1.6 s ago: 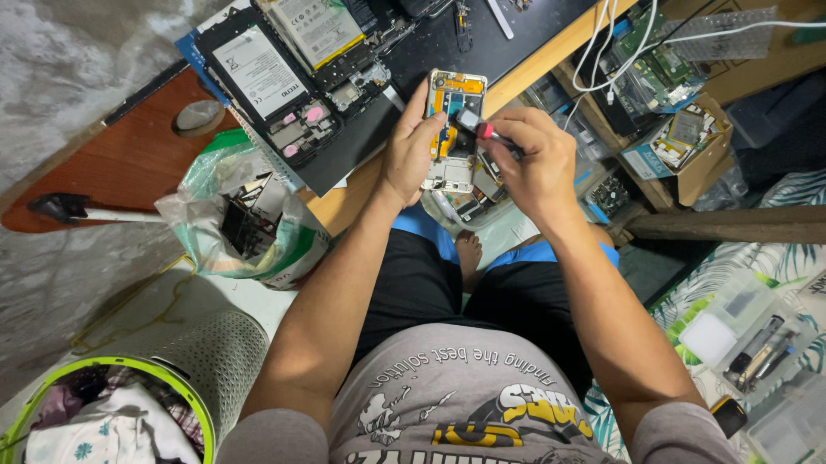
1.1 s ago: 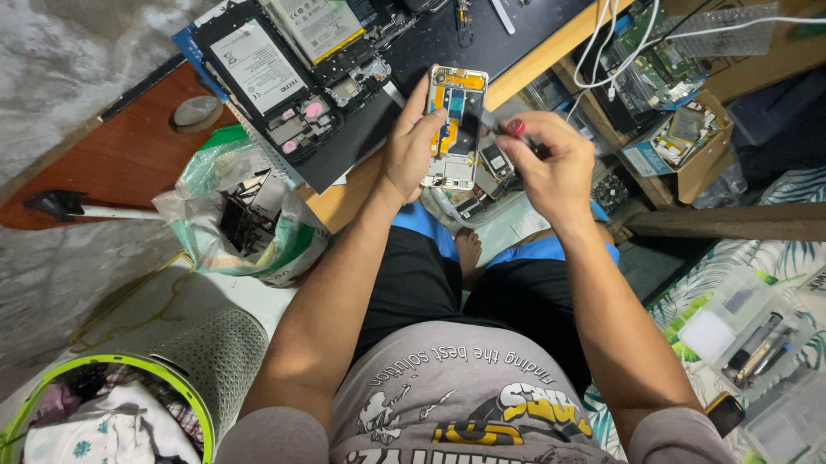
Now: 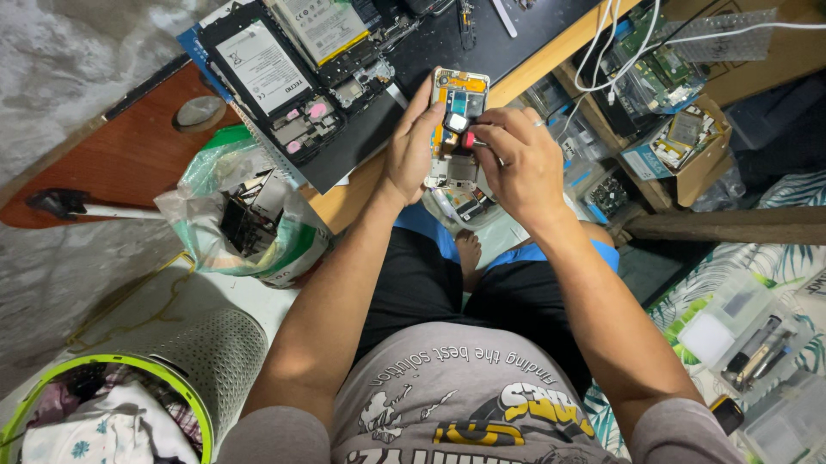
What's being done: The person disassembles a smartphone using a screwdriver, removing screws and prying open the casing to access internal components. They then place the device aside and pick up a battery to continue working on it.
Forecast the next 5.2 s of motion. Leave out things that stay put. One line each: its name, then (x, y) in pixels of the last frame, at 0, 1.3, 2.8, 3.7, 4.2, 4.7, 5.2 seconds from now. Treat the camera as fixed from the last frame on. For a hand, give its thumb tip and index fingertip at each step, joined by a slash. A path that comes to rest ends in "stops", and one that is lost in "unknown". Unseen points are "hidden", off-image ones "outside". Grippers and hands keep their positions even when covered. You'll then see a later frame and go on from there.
red-capped precision screwdriver: (474, 140) (535, 145) (481, 23) (538, 133) (518, 182) (498, 223) (531, 199)
white phone midframe with orange flex cables: (456, 130) (456, 132) (457, 134) (458, 165) (446, 157) (450, 182) (467, 202)
small square module with black flex cable: (457, 122) (498, 135) (445, 49) (431, 58) (431, 58) (431, 58) hidden
left hand: (436, 106)/(443, 73) (423, 89)/(473, 85) (427, 96)/(461, 69) (441, 117)/(480, 111) (403, 188)/(406, 152) (444, 207)/(436, 165) (459, 225)/(454, 183)
right hand: (479, 149)/(477, 133) (511, 153)/(513, 147) (467, 39)/(476, 32) (502, 142)/(499, 130) (495, 181)/(496, 188) (475, 223)/(473, 226) (507, 203)/(502, 183)

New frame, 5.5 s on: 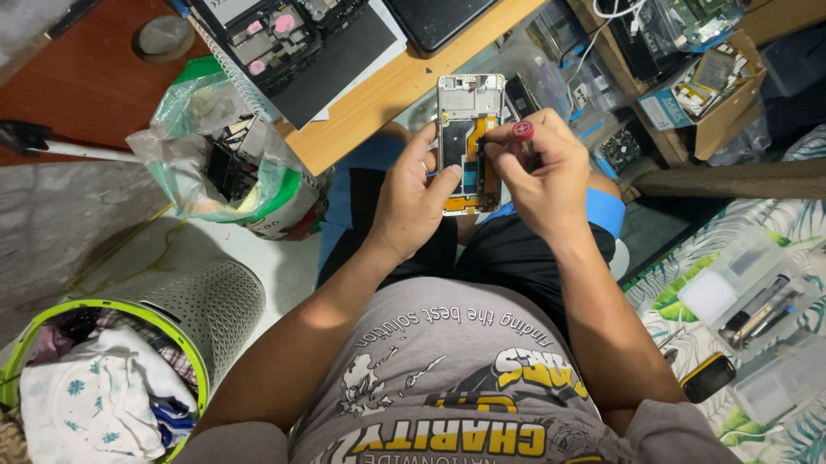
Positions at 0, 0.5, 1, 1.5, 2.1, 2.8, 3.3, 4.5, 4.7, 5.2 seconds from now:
red-capped precision screwdriver: (525, 142) (497, 157) (529, 142) (537, 143) (527, 143) (543, 159) (560, 161) (495, 197) (496, 197) (478, 202)
white phone midframe with orange flex cables: (470, 144) (471, 145) (473, 147) (474, 148) (479, 154) (477, 152) (469, 141) (462, 144) (464, 142) (448, 153)
silver-backed phone display panel: hidden hidden hidden hidden hidden hidden hidden (424, 138) (423, 136) (404, 131)
left hand: (460, 169)/(453, 119) (460, 172)/(455, 121) (459, 172)/(457, 125) (463, 175)/(461, 124) (467, 183)/(460, 129) (439, 156)/(462, 123) (429, 145)/(464, 121) (429, 146)/(451, 116) (424, 147)/(445, 117) (401, 145)/(466, 142)
right hand: (492, 148)/(493, 132) (476, 155)/(480, 144) (490, 146)/(494, 141) (504, 143)/(499, 136) (493, 148)/(495, 125) (505, 163)/(508, 160) (520, 156)/(524, 145) (453, 213)/(493, 153) (452, 216)/(496, 156) (435, 236)/(472, 168)

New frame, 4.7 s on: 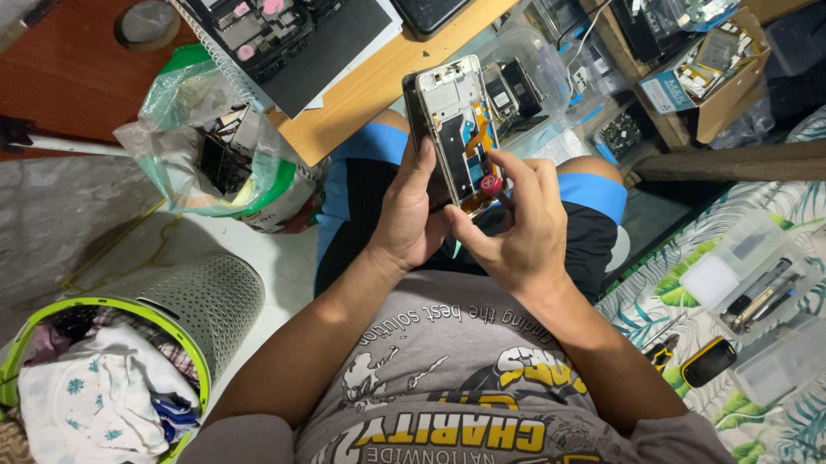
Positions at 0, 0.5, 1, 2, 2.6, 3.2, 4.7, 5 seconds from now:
red-capped precision screwdriver: (497, 192) (479, 197) (534, 108) (547, 136) (558, 135) (547, 140) (548, 152) (516, 167)
white phone midframe with orange flex cables: (463, 135) (446, 146) (463, 180) (470, 176) (485, 175) (482, 190) (487, 138) (495, 131)
silver-backed phone display panel: (421, 129) (401, 124) (428, 153) (431, 144) (440, 152) (433, 147) (454, 147) (460, 141)
left hand: (422, 141)/(443, 108) (398, 139)/(465, 134) (418, 156)/(488, 160) (417, 151)/(481, 149) (420, 144)/(468, 139) (436, 156)/(458, 151) (431, 142)/(458, 137) (436, 134)/(467, 132)
right hand: (452, 212)/(497, 149) (434, 233)/(472, 163) (488, 120)/(498, 99) (507, 148)/(509, 142) (521, 139)/(519, 138) (513, 146)/(504, 140) (515, 153)/(515, 148) (483, 174)/(490, 183)

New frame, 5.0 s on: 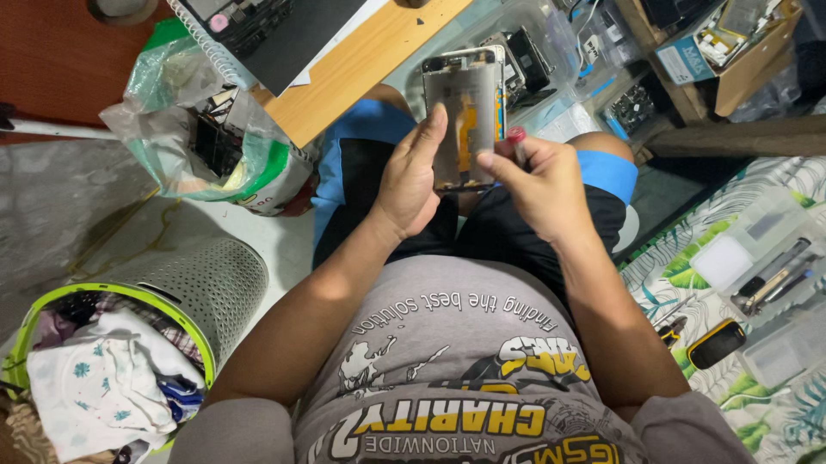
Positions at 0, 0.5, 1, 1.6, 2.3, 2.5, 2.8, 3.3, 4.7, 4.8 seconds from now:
red-capped precision screwdriver: (519, 148) (601, 130) (572, 142) (527, 102) (529, 93) (525, 82) (508, 115) (494, 141) stops
white phone midframe with orange flex cables: (497, 110) (458, 127) (460, 133) (448, 109) (437, 100) (432, 101) (435, 114) (424, 137) (170, 163) (153, 155)
silver-backed phone display panel: (461, 121) (554, 70) (507, 109) (496, 101) (488, 90) stops
left hand: (434, 114)/(467, 111) (441, 139)/(460, 111) (407, 123)/(442, 115) (405, 121)/(428, 117) (405, 125)/(422, 110) (406, 128)/(422, 106) (417, 136)/(398, 70) (411, 151)/(418, 115) (183, 167)/(165, 138) (166, 160)/(136, 126)
right hand: (484, 156)/(492, 165) (559, 125)/(565, 126) (566, 119)/(567, 109) (517, 102)/(521, 112) (519, 94)/(530, 102) (512, 78)/(510, 92) (499, 128)/(494, 129) (483, 146)/(484, 156) (479, 152)/(478, 156) (479, 152)/(479, 156)

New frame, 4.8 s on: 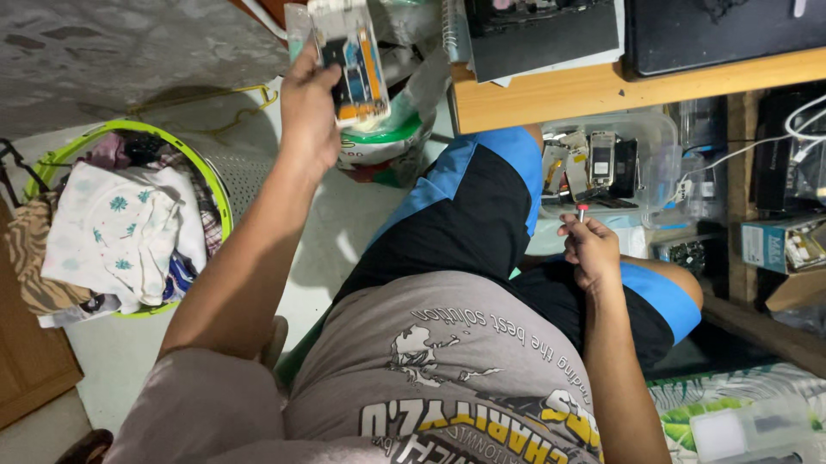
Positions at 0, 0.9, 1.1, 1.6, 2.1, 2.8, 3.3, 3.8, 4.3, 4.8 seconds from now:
white phone midframe with orange flex cables: (348, 62) hidden hidden (392, 78) (392, 78) hidden hidden hidden hidden hidden
left hand: (337, 69)/(332, 27) (340, 7)/(323, 0) (395, 63)/(385, 54) (600, 405)/(624, 419) (600, 410)/(622, 413) outside outside outside outside outside

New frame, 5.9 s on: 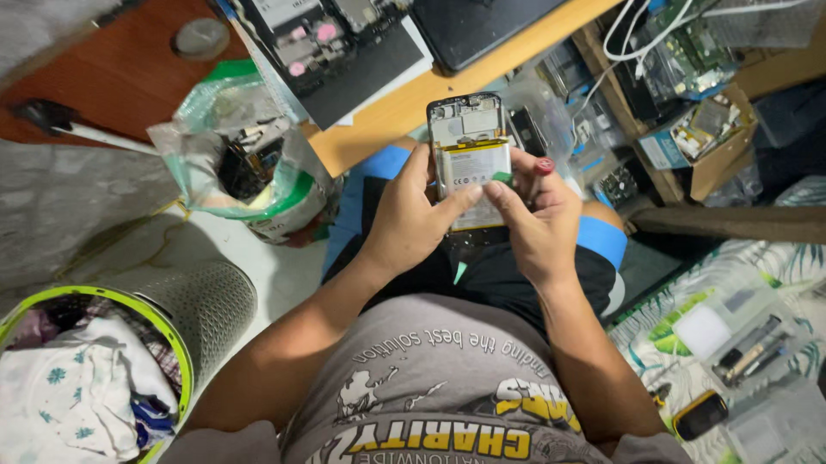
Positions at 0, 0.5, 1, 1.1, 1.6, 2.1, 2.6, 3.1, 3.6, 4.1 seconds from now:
red-capped precision screwdriver: (539, 177) (533, 201) (553, 179) (550, 179) (513, 191) (479, 204) (472, 200) (490, 190) (495, 196) (489, 220)
black phone with yellow-edged silver battery: (475, 178) (482, 197) (485, 193) (483, 195) (460, 200) (441, 206) (441, 206) (442, 201) (441, 197) (437, 188)
left hand: (475, 186)/(464, 149) (465, 196)/(472, 182) (457, 185)/(470, 174) (454, 185)/(469, 173) (446, 187)/(461, 175) (415, 166)/(456, 173) (418, 164)/(456, 176) (417, 162)/(464, 174) (419, 158)/(467, 170) (405, 149)/(462, 163)
right hand: (489, 186)/(499, 150) (515, 195)/(519, 195) (528, 184)/(519, 188) (526, 185)/(517, 190) (490, 197)/(488, 193) (466, 211)/(470, 212) (453, 210)/(465, 201) (468, 203)/(466, 197) (459, 203)/(471, 198) (464, 235)/(468, 235)

